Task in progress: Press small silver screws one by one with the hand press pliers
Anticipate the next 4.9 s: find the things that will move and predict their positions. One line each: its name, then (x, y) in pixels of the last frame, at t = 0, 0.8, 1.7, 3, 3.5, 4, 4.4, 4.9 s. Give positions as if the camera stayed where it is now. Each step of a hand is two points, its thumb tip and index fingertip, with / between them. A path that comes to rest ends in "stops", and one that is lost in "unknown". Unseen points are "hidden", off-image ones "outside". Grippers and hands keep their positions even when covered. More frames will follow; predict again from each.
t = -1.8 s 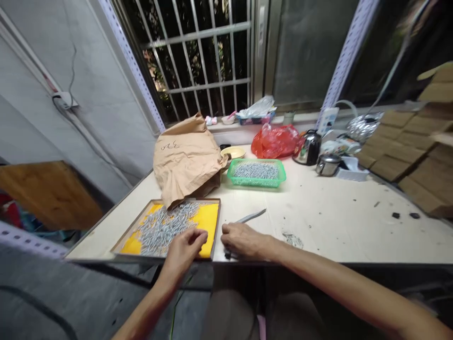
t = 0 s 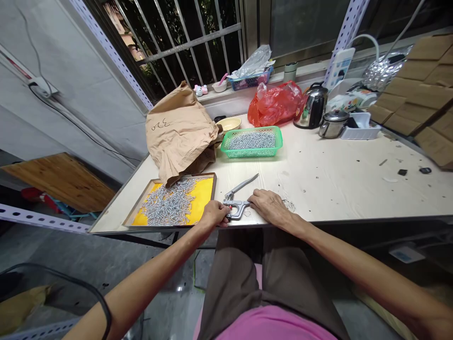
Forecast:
left hand: (232, 208)/(230, 214) (234, 214)/(229, 219) (230, 215)/(231, 219) (252, 214)/(251, 203) (257, 216)/(257, 207) (258, 211)/(256, 208) (249, 205)/(251, 206) (252, 214)/(257, 210)
right hand: (251, 205)/(252, 204) (252, 205)/(252, 205) (246, 211)/(240, 188) (251, 210)/(248, 205) unknown

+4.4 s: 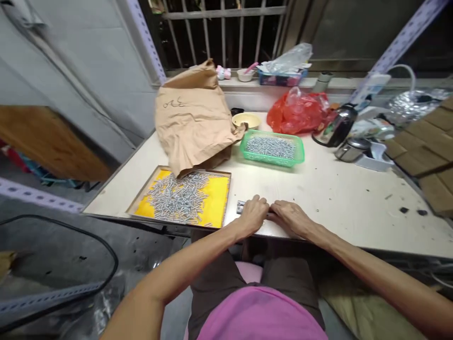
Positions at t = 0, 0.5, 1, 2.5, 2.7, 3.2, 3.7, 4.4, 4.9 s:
silver hand press pliers: (251, 209) (258, 209) (253, 211) (267, 194) (285, 183) (322, 204) (336, 208) (330, 211) (284, 199)
small silver screw: hidden hidden hidden (250, 218) (250, 218) (250, 218) (278, 193) (284, 145) hidden
left hand: (265, 212)/(266, 214) (268, 223)/(273, 219) (234, 206)/(237, 200) (224, 198)/(225, 198) (245, 221)/(244, 225) (246, 214)/(249, 215) (268, 198)/(273, 197) (276, 154)/(279, 154) (260, 193)/(261, 193)
right hand: (266, 214)/(274, 216) (275, 201)/(271, 198) (262, 217)/(260, 213) (274, 205)/(269, 201) (293, 198)/(287, 196) (332, 224)/(325, 220) (347, 227)/(338, 221) (339, 231)/(332, 224) (297, 210)/(291, 210)

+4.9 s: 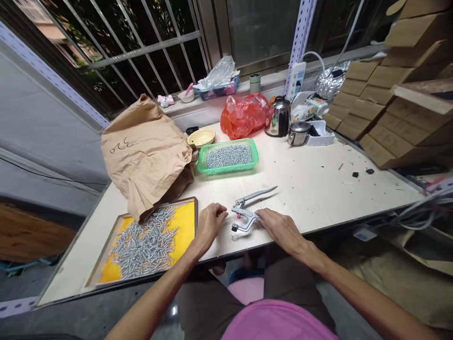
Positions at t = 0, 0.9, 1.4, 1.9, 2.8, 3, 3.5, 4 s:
silver hand press pliers: (248, 211) (237, 211) (237, 212) (233, 213) (233, 217) (232, 216) (233, 218) (238, 215)
left hand: (225, 212)/(226, 211) (216, 231)/(219, 231) (228, 221)/(226, 225) (232, 222)/(225, 230) (230, 231)/(226, 235) (230, 232)/(226, 237) (229, 231)/(226, 240) (239, 224)/(236, 205)
right hand: (261, 218)/(257, 219) (245, 217)/(249, 220) (247, 219)/(248, 219) (242, 218)/(244, 218) (242, 221)/(237, 206) (245, 225)/(234, 197) (244, 224)/(241, 206) (245, 223)/(239, 206)

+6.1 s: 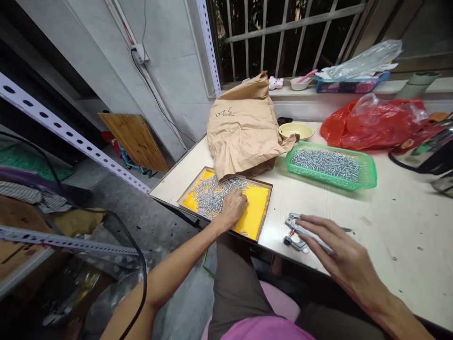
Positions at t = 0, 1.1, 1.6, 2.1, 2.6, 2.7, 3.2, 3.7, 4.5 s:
silver hand press pliers: (303, 234) (307, 236) (308, 227) (315, 222) (314, 218) (311, 214) (310, 215) (313, 219) (317, 222)
small silver screw: hidden (236, 216) (265, 215) (292, 219) hidden hidden hidden hidden (291, 228)
left hand: (245, 201)/(246, 204) (238, 215)/(236, 217) (268, 216)/(266, 214) (294, 218)/(290, 219) (290, 242)/(289, 244) (287, 241)/(288, 241) (286, 246)/(293, 233) (287, 237)/(287, 237) (292, 226)/(286, 230)
right hand: (307, 236)/(297, 222) (239, 210)/(239, 213) (297, 219)/(289, 216) (329, 236)/(326, 239) (291, 228)/(289, 230) (293, 227)/(290, 228) (291, 227)/(289, 228) (323, 237)/(316, 228) (328, 237)/(318, 231)

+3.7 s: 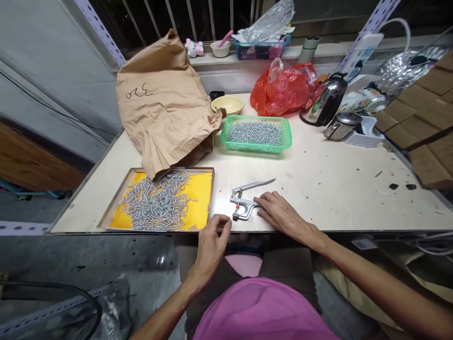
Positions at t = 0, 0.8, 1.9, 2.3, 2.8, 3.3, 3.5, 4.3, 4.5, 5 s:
silver hand press pliers: (247, 199) (251, 200) (270, 191) (260, 197) (252, 200) (253, 200) (252, 200) (253, 203) (252, 203) (253, 207)
small silver screw: hidden hidden hidden (243, 205) (241, 210) (242, 211) (242, 212) (244, 219) (245, 221) (243, 222)
left hand: (229, 224)/(231, 223) (236, 209)/(233, 214) (243, 122)/(247, 123) (245, 200)/(236, 198) (248, 210)/(239, 213) (249, 209)/(240, 214) (249, 212)/(241, 215) (256, 221)/(239, 224) (256, 222)/(239, 225) (251, 222)/(239, 226)
right hand: (260, 210)/(254, 204) (264, 208)/(257, 205) (289, 204)/(278, 198) (275, 205)/(266, 201) (266, 207)/(261, 204) (267, 207)/(261, 205) (267, 207)/(261, 205) (266, 186)/(261, 184) (264, 183)/(263, 186) (271, 189)/(269, 192)

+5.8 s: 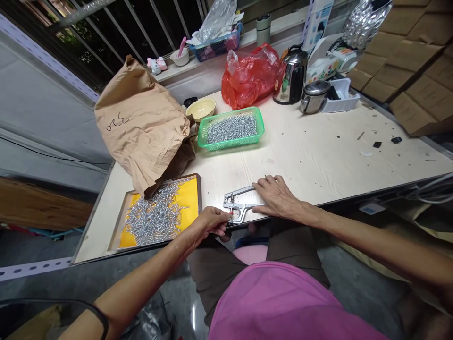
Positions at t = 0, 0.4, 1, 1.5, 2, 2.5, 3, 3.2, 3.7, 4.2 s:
silver hand press pliers: (241, 203) (237, 200) (239, 200) (231, 202) (225, 206) (209, 227) (209, 227) (209, 227) (209, 227) (220, 213)
small silver screw: (231, 217) hidden hidden hidden hidden hidden (207, 130) hidden hidden hidden
left hand: (238, 214)/(229, 222) (237, 212)/(234, 195) (240, 206)/(238, 201) (247, 215)/(245, 198) (264, 232)/(257, 206) (132, 250)/(175, 211) (129, 229)/(158, 209) (101, 239)/(146, 203) (176, 217)/(180, 211) (186, 212)/(189, 216)
right hand: (253, 208)/(255, 190) (245, 205)/(245, 192) (246, 203)/(247, 202) (245, 190)/(243, 182) (231, 190)/(231, 191) unknown

